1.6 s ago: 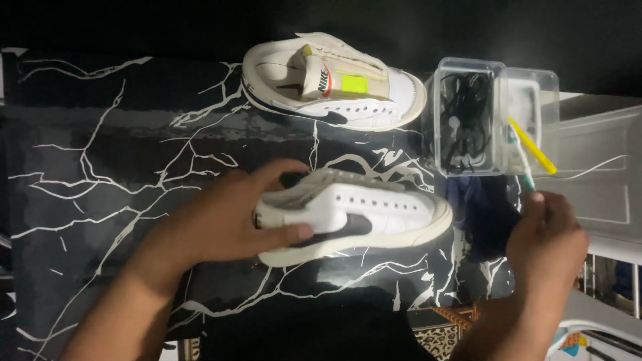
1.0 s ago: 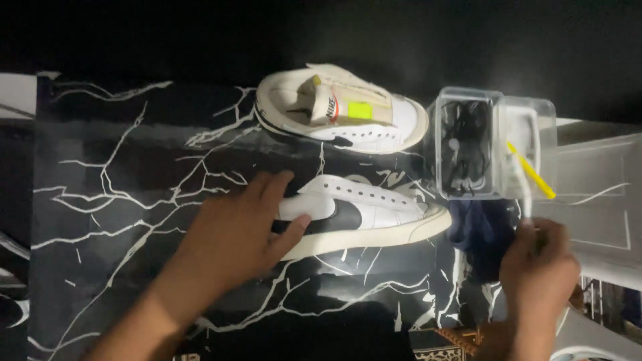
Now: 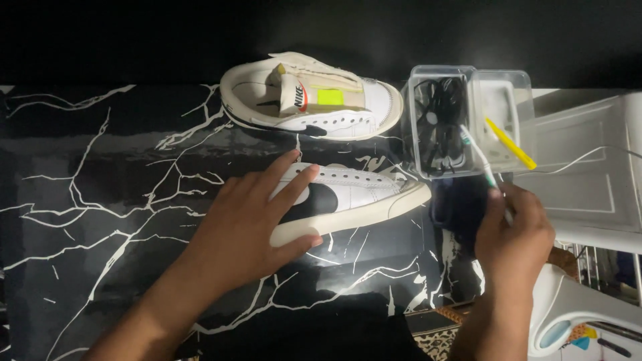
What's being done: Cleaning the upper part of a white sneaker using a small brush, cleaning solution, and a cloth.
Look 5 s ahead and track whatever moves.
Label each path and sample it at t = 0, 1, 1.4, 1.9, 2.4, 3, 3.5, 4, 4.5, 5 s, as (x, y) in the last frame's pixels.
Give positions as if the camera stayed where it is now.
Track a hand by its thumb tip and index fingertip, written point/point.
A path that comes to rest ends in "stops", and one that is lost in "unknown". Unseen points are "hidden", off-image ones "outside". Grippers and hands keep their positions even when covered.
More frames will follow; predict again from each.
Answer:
white and green toothbrush: (487, 168) (496, 180) (458, 210) (412, 225) (424, 224) (443, 218) (447, 204) (431, 230) (422, 222) (403, 221)
left hand: (317, 240)/(313, 169) (318, 239)/(307, 169) (319, 244)/(309, 172) (320, 245)/(310, 175) (322, 246)/(313, 179) (321, 250)/(316, 181) (321, 251)/(317, 183) (322, 247)/(311, 180) (328, 243)/(308, 177) (326, 244)/(306, 177)
right hand: (500, 195)/(500, 187) (516, 211)/(505, 211) (463, 239)/(461, 228) (444, 251)/(442, 244) (446, 255)/(448, 239) (467, 246)/(462, 240) (478, 229)/(470, 223) (437, 259)/(431, 246) (430, 250)/(432, 228) (414, 248)/(420, 229)

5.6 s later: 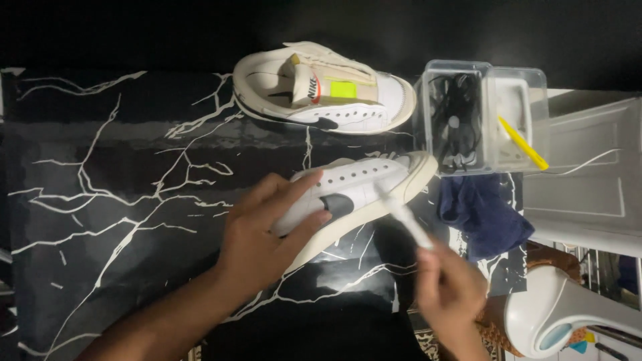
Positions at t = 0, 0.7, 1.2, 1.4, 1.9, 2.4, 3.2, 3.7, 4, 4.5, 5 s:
white and green toothbrush: (412, 227) (516, 175) (520, 182) (527, 182) (478, 174) (494, 175) (375, 246) (380, 237) (361, 256) (337, 269) (303, 286)
left hand: (326, 214)/(317, 175) (313, 205)/(296, 147) (312, 202)/(294, 165) (315, 203)/(298, 141) (314, 205)/(319, 160) (314, 206)/(317, 162) (316, 210)/(313, 162) (316, 210)/(315, 162) (318, 211)/(314, 163) (315, 219)/(316, 169) (316, 220)/(315, 169)
right hand: (426, 256)/(428, 241) (522, 185)/(529, 184) (527, 205)/(529, 204) (529, 208)/(533, 206) (486, 194)/(489, 187) (494, 199)/(509, 194) (386, 264)/(387, 249) (392, 257)/(390, 243) (374, 273)/(373, 257) (355, 283)/(349, 276) (321, 294)/(311, 278)

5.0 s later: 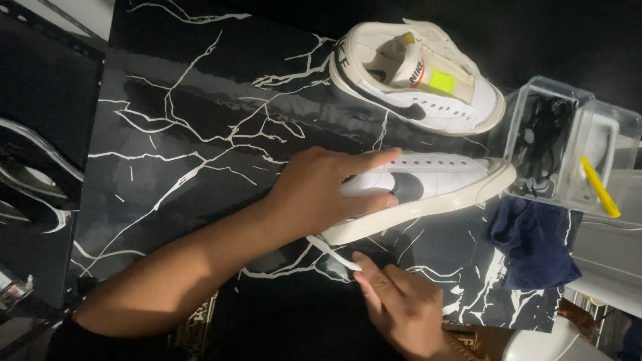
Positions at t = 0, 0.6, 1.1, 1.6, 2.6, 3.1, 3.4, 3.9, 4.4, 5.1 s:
white Nike sneaker: (416, 194) (418, 193) (419, 193) (412, 199) (409, 197) (408, 196) (407, 195) (403, 195) (404, 193) (390, 207)
white and green toothbrush: (346, 263) (443, 243) (481, 234) (514, 225) (513, 230) (447, 245) (402, 245) (564, 238) (597, 192) (601, 200)
left hand: (391, 200)/(397, 150) (391, 200)/(397, 150) (391, 203)/(398, 153) (378, 218)/(399, 166) (375, 209)/(392, 160) (376, 205)/(391, 155) (375, 203)/(389, 152) (370, 201)/(385, 148) (375, 197)/(358, 156) (360, 209)/(367, 163)
right hand: (359, 275)/(360, 257) (444, 262)/(442, 250) (479, 255)/(464, 255) (514, 249)/(502, 234) (514, 253)/(503, 241) (442, 263)/(447, 246) (404, 263)/(400, 247) (555, 264)/(560, 257) (595, 189)/(611, 179) (545, 266)/(564, 248)

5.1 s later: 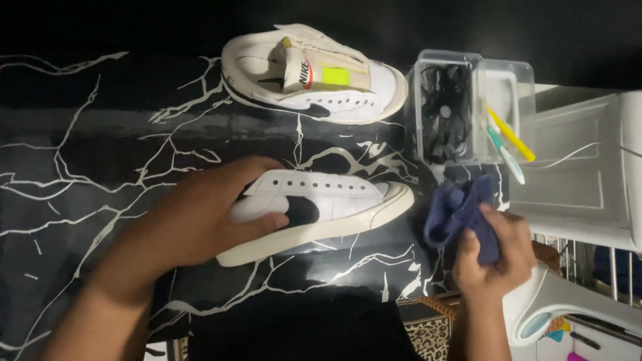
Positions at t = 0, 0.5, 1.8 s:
dark blue cloth: (463, 216) (360, 225) (399, 208)
left hand: (283, 224)/(284, 175) (287, 217)/(287, 180) (279, 193)/(288, 179)
right hand: (470, 230)/(484, 207) (358, 261)/(362, 235) (414, 224)/(419, 215)

